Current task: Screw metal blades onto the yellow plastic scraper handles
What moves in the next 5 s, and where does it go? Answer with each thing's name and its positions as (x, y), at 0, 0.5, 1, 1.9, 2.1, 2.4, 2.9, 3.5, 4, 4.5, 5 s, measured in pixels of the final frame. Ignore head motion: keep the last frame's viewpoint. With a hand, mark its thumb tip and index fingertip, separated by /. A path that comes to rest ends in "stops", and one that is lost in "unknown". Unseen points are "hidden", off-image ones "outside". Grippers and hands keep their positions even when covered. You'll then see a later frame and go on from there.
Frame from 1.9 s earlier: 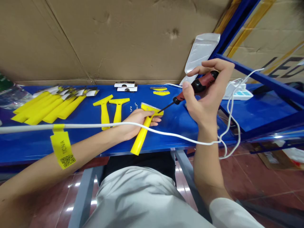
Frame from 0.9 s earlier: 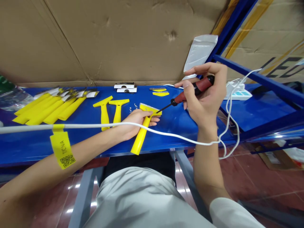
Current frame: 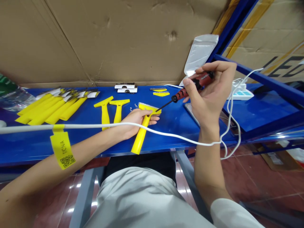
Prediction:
red and black screwdriver: (189, 89) (190, 92) (191, 93) (200, 90) (195, 92) (198, 93) (190, 94) (187, 95) stops
left hand: (153, 112)/(159, 111) (154, 113)/(160, 113) (154, 113)/(159, 113) (155, 110)/(163, 115) (155, 113)/(163, 117) (160, 118)/(164, 117) stops
right hand: (184, 80)/(202, 74) (183, 83)/(196, 79) (184, 82)/(200, 75) (192, 79)/(213, 68) (187, 82)/(204, 72) (190, 81)/(205, 71) (180, 85)/(194, 76) (179, 85)/(194, 78) (179, 86)/(193, 76) (175, 87)/(191, 79) (176, 84)/(190, 81)

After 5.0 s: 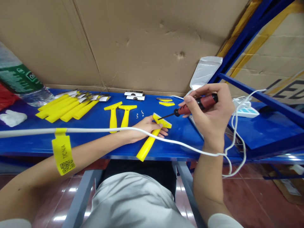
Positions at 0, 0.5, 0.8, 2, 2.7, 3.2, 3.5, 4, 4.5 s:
right hand: (183, 96)/(196, 94) (182, 102)/(196, 92) (186, 97)/(197, 93) (186, 100)/(197, 91) (186, 99)/(197, 90) (187, 97)/(197, 87) (187, 98)/(198, 83) (184, 97)/(198, 84) (185, 98)/(198, 87)

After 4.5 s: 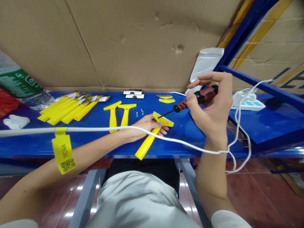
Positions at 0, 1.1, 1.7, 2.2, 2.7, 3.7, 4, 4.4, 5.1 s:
right hand: (183, 94)/(196, 81) (184, 95)/(197, 81) (185, 95)/(198, 88) (188, 95)/(198, 87) (186, 95)/(199, 86) (184, 98)/(197, 83) stops

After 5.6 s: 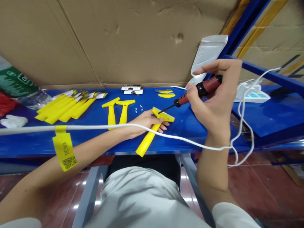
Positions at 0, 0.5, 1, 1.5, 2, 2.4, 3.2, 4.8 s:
red and black screwdriver: (194, 94) (203, 89) (222, 84) (234, 82) (222, 83) (237, 70) (238, 71) (261, 60)
yellow scraper handle: (152, 132) (149, 129) (148, 124) (142, 106) (141, 107) (141, 95) (160, 104) (230, 48)
left hand: (167, 121)/(169, 120) (163, 115)/(167, 116) (160, 108)/(160, 109) (159, 102)/(160, 101) (156, 101)/(161, 98) (153, 84)/(153, 83) (169, 96)/(172, 97) unknown
right hand: (185, 86)/(201, 74) (204, 72)/(213, 75) (235, 67)/(245, 64) (238, 61)/(244, 70) (225, 65)/(231, 73) (236, 59)/(266, 70) (236, 62)/(261, 67) (221, 64)/(220, 72)

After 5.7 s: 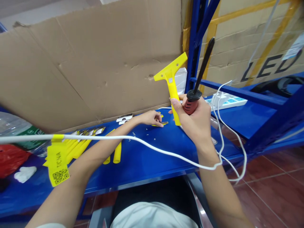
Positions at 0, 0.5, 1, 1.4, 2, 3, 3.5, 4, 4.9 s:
small silver screw: (147, 129) (147, 129) (147, 129) (147, 129) (144, 135) hidden hidden hidden hidden
left hand: (163, 127)/(159, 123) (157, 123)/(155, 121) (146, 132)/(146, 132) (140, 131)/(141, 130) (147, 135)/(146, 135) (137, 130)/(140, 130) (152, 141)/(154, 140) (156, 139)/(157, 141) (136, 132)/(138, 132)

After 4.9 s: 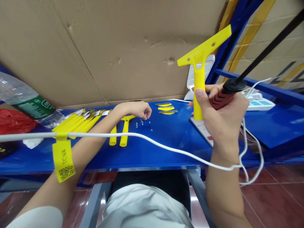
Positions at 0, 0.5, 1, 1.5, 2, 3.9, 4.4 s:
red and black screwdriver: (236, 84) (236, 83) (235, 84) (234, 84) (196, 91) (178, 103) (175, 104)
yellow scraper handle: (199, 76) (200, 75) (200, 76) (199, 75) (180, 96) (103, 132) (103, 132)
left hand: (144, 119)/(147, 119) (147, 120)/(149, 121) (146, 118)/(149, 118) (150, 128)/(152, 131) (145, 120)/(148, 122) (111, 121)/(104, 122) (99, 120)/(96, 118)
right hand: (195, 89)/(205, 99) (195, 89)/(204, 99) (195, 89)/(205, 99) (195, 90)/(205, 99) (178, 103)/(188, 108) (164, 113)/(173, 114) (162, 113)/(178, 119)

